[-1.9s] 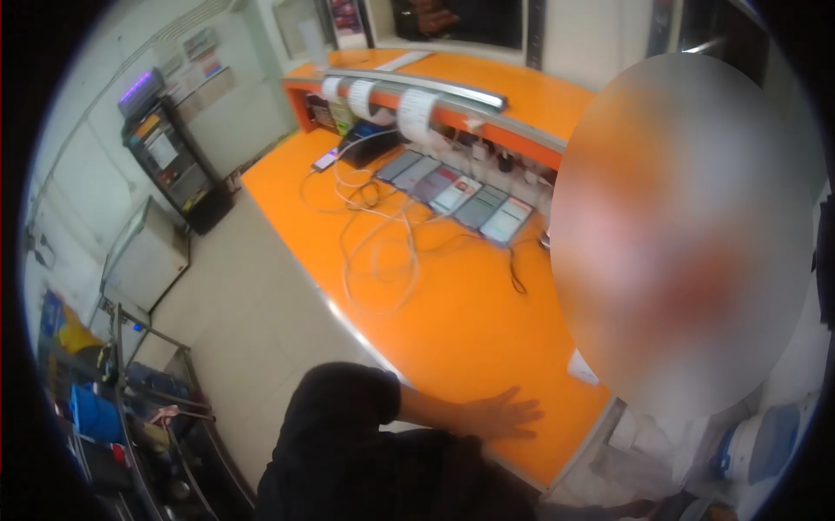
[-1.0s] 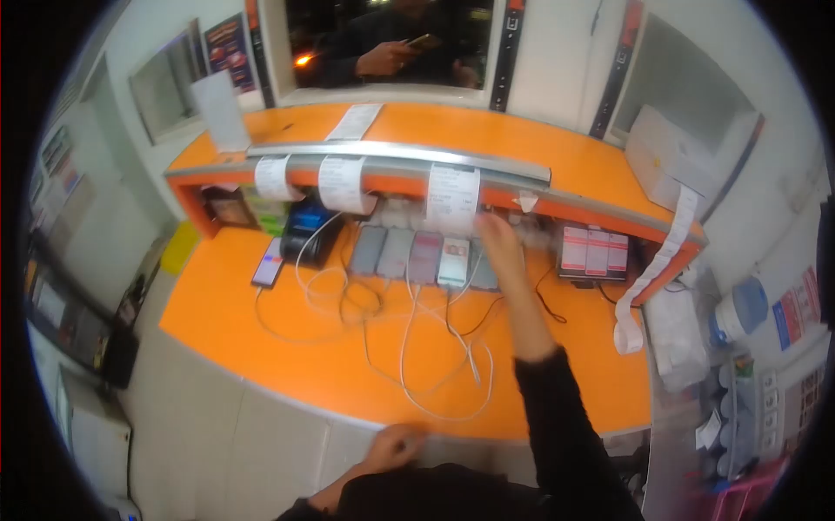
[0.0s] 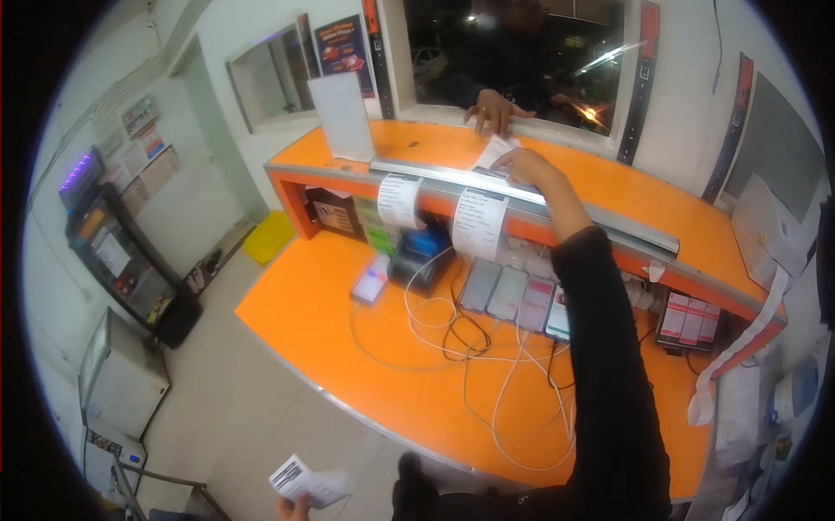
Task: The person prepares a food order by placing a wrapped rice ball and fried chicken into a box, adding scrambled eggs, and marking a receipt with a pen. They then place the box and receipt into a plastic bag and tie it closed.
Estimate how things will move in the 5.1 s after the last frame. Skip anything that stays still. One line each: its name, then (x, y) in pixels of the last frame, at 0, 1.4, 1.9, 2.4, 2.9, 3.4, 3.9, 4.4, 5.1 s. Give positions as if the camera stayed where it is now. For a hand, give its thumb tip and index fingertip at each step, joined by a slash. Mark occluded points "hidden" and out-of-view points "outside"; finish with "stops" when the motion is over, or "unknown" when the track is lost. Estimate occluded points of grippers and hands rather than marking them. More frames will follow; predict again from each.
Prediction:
printed order receipt: (308, 482) (288, 200) (296, 198) (287, 194) (460, 482) outside (599, 445) (672, 429) hidden
printed order receipt: (494, 154) (342, 178) (345, 176) (341, 177) (331, 182) stops
white acrylic sign stand: (342, 117) (334, 117) (365, 97) (344, 115) (340, 110) (340, 110) (340, 110) hidden hidden
left hand: (301, 494)/(295, 485) (315, 197)/(312, 174) (327, 196)/(325, 173) (316, 177)/(315, 166) (450, 483)/(447, 476) outside (616, 440)/(615, 435) (681, 426)/(681, 419) unknown
right hand: (509, 175)/(496, 170) (329, 169)/(339, 153) (367, 107)/(384, 108) (354, 130)/(371, 110) (458, 500)/(468, 485) outside (668, 361)/(676, 336) (703, 412)/(701, 411) unknown

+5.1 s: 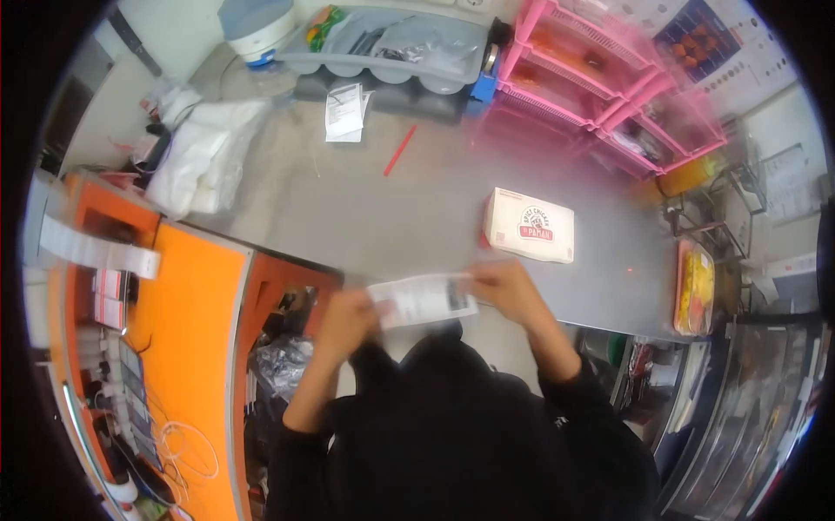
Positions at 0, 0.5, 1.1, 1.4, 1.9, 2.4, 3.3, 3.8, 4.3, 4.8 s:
printed order receipt: (421, 300) (372, 264) (307, 221) (312, 81) stops
cream and red chicken box: (530, 227) (530, 227) (530, 227) (530, 227) (467, 211) (406, 202) stops
clear plastic bag: hidden hidden hidden hidden hidden hidden (188, 155) (151, 214) (165, 229) (501, 473)
left hand: (388, 306)/(377, 316) (300, 320)/(303, 308) (277, 250)/(269, 231) (280, 250)/(271, 228) (282, 250)/(274, 226) (264, 233)/(254, 210) (208, 181)/(193, 165) (195, 203)/(176, 196) (180, 267)/(166, 238) (349, 409)/(368, 391)
right hand: (461, 287)/(458, 281) (378, 256)/(370, 252) (270, 196)/(266, 193) (379, 183)/(376, 166) (454, 193)/(471, 174) (256, 180)/(251, 170) (184, 169)/(184, 165) (110, 263)/(117, 255) (197, 267)/(187, 272) (585, 517)/(601, 513)

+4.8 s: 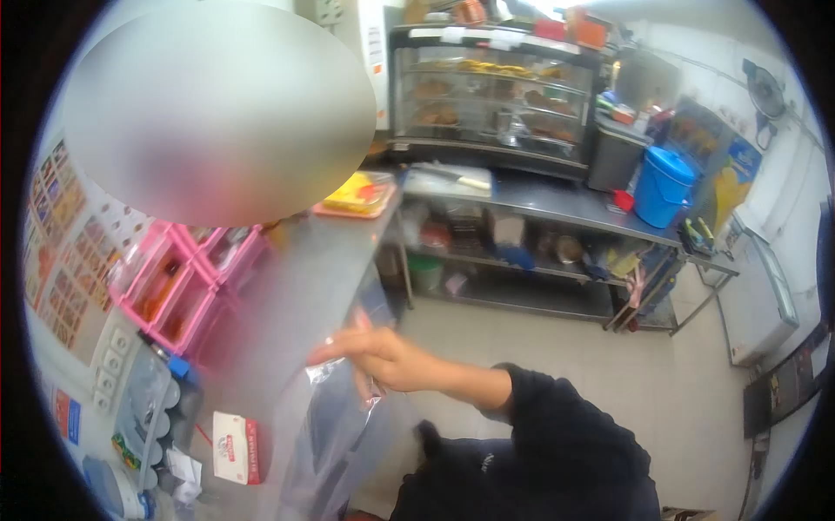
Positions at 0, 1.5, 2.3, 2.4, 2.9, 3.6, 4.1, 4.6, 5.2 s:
clear plastic bag: (326, 436) (692, 436) (572, 485) (548, 494) outside outside outside outside outside
left hand: outside/(298, 509) (729, 397)/(731, 400) (625, 513)/(634, 511) outside outside unknown
right hand: (378, 355)/(340, 351) (726, 374)/(727, 369) (618, 420)/(621, 419) (596, 443)/(600, 441) outside outside outside (189, 501)/(184, 501) outside

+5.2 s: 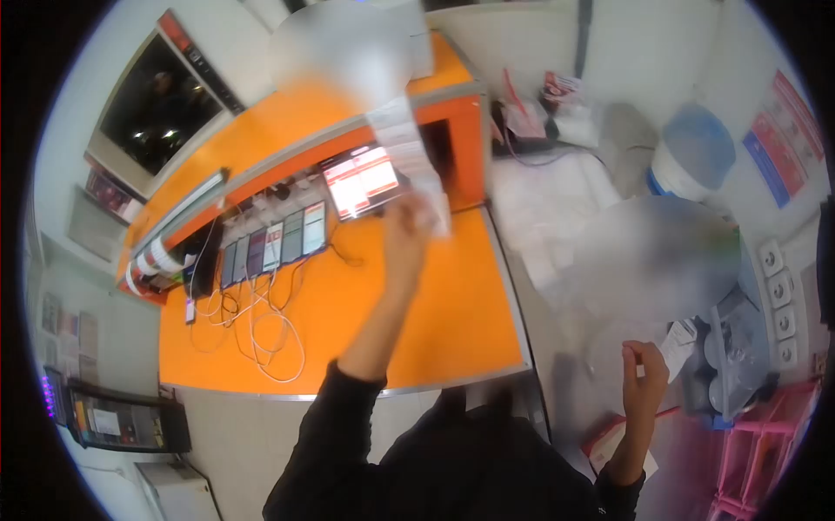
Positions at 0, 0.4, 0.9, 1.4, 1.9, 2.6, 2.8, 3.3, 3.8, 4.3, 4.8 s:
cream and red chicken box: (611, 445) (611, 445) (611, 445) (611, 445) (611, 445) (611, 445) (623, 458) (621, 449) (621, 455) stops
clear plastic bag: (613, 332) (644, 362) stops
long white label strip: (410, 159) (420, 143) (433, 251) (443, 283) (429, 168) (400, 158) stops
small white label sticker: hidden hidden (413, 264) (413, 264) (410, 281) (579, 447) (651, 489) (634, 482) (605, 473) stops
left hand: (440, 224)/(432, 204) (414, 222)/(416, 210) (398, 364)/(402, 351) (381, 300)/(386, 290) (375, 301)/(381, 290) (569, 471)/(588, 452) (596, 492)/(630, 476) (603, 478)/(627, 474) (606, 472)/(625, 476) (605, 470)/(614, 474) (604, 482)/(615, 475)
right hand: (623, 351)/(624, 348) (442, 258)/(458, 221) (410, 386)/(416, 355) (403, 360)/(395, 347) (382, 297)/(383, 294) (598, 476)/(603, 470) (629, 508)/(644, 501) (625, 505)/(641, 500) (616, 497)/(635, 489) (610, 492)/(623, 489) (607, 484)/(598, 487)

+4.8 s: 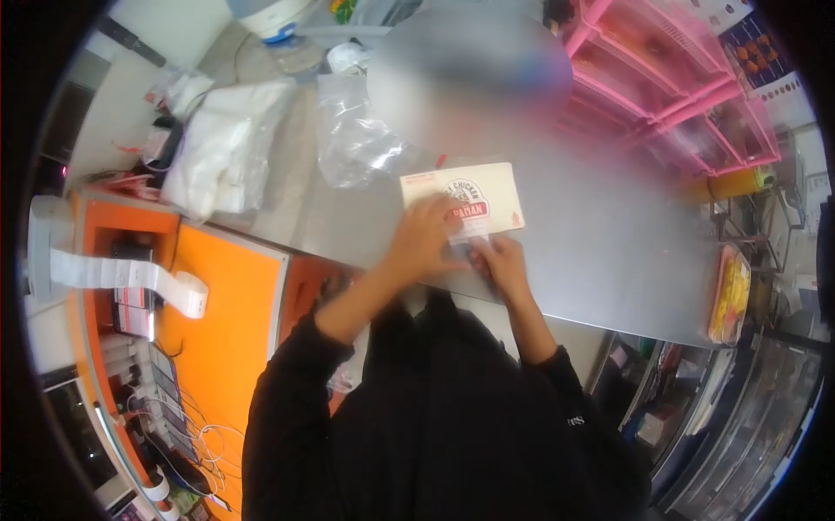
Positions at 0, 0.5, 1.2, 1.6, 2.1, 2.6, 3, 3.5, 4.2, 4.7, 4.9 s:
clear plastic bag: (359, 137) (375, 131) (244, 195) (222, 217) (276, 237) (272, 208) (228, 234) (258, 334) (243, 326) (234, 341) (226, 355)
left hand: (459, 245)/(455, 229) (365, 135)/(333, 115) (188, 227)/(190, 216) (177, 249)/(162, 202) (182, 238)/(199, 211) (173, 231)/(185, 233) (183, 296)/(185, 278) (247, 428)/(231, 425) (232, 377)/(208, 350) (209, 396)/(195, 390) (211, 422)/(208, 417)
right hand: (475, 241)/(475, 253) (440, 195)/(451, 158) (240, 166)/(245, 164) (203, 257)/(211, 252) (204, 206)/(216, 211) (242, 144)/(244, 143) (239, 314)/(224, 304) (239, 274)/(231, 258) (231, 325)/(230, 316) (220, 322)/(194, 299) (212, 354)/(193, 335)

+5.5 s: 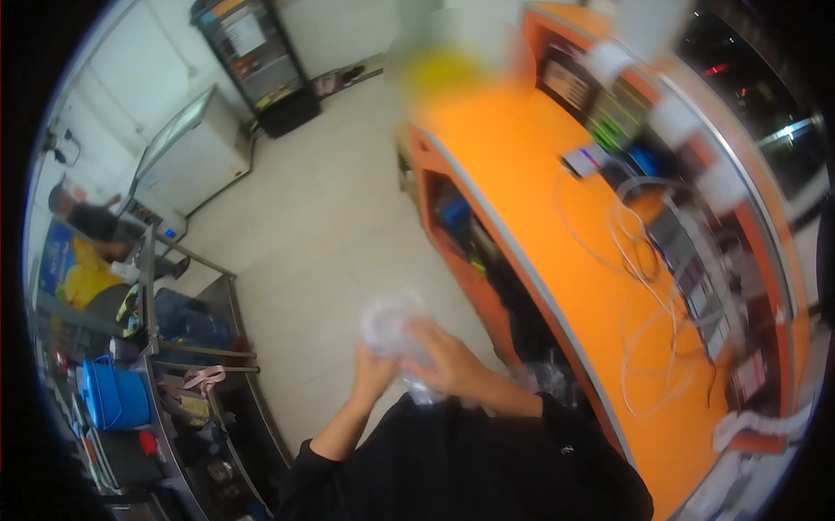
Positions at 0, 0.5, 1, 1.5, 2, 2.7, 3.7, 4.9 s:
clear plastic bag: (398, 339) (337, 149) (380, 85) (413, 81) (439, 56) hidden hidden hidden
yellow trash bin lid: (441, 72) (441, 72) (441, 72) (441, 59) (439, 17) (435, 52) hidden hidden
left hand: (406, 354)/(397, 321) (311, 150)/(322, 162) (378, 65)/(383, 81) (419, 66)/(425, 79) (437, 23)/(442, 36) (413, 173)/(416, 178) outside (699, 497)/(706, 493)
right hand: (408, 375)/(402, 333) (353, 153)/(344, 140) (386, 91)/(388, 90) (417, 82)/(412, 85) (454, 55)/(449, 57) (403, 237)/(406, 246) outside unknown

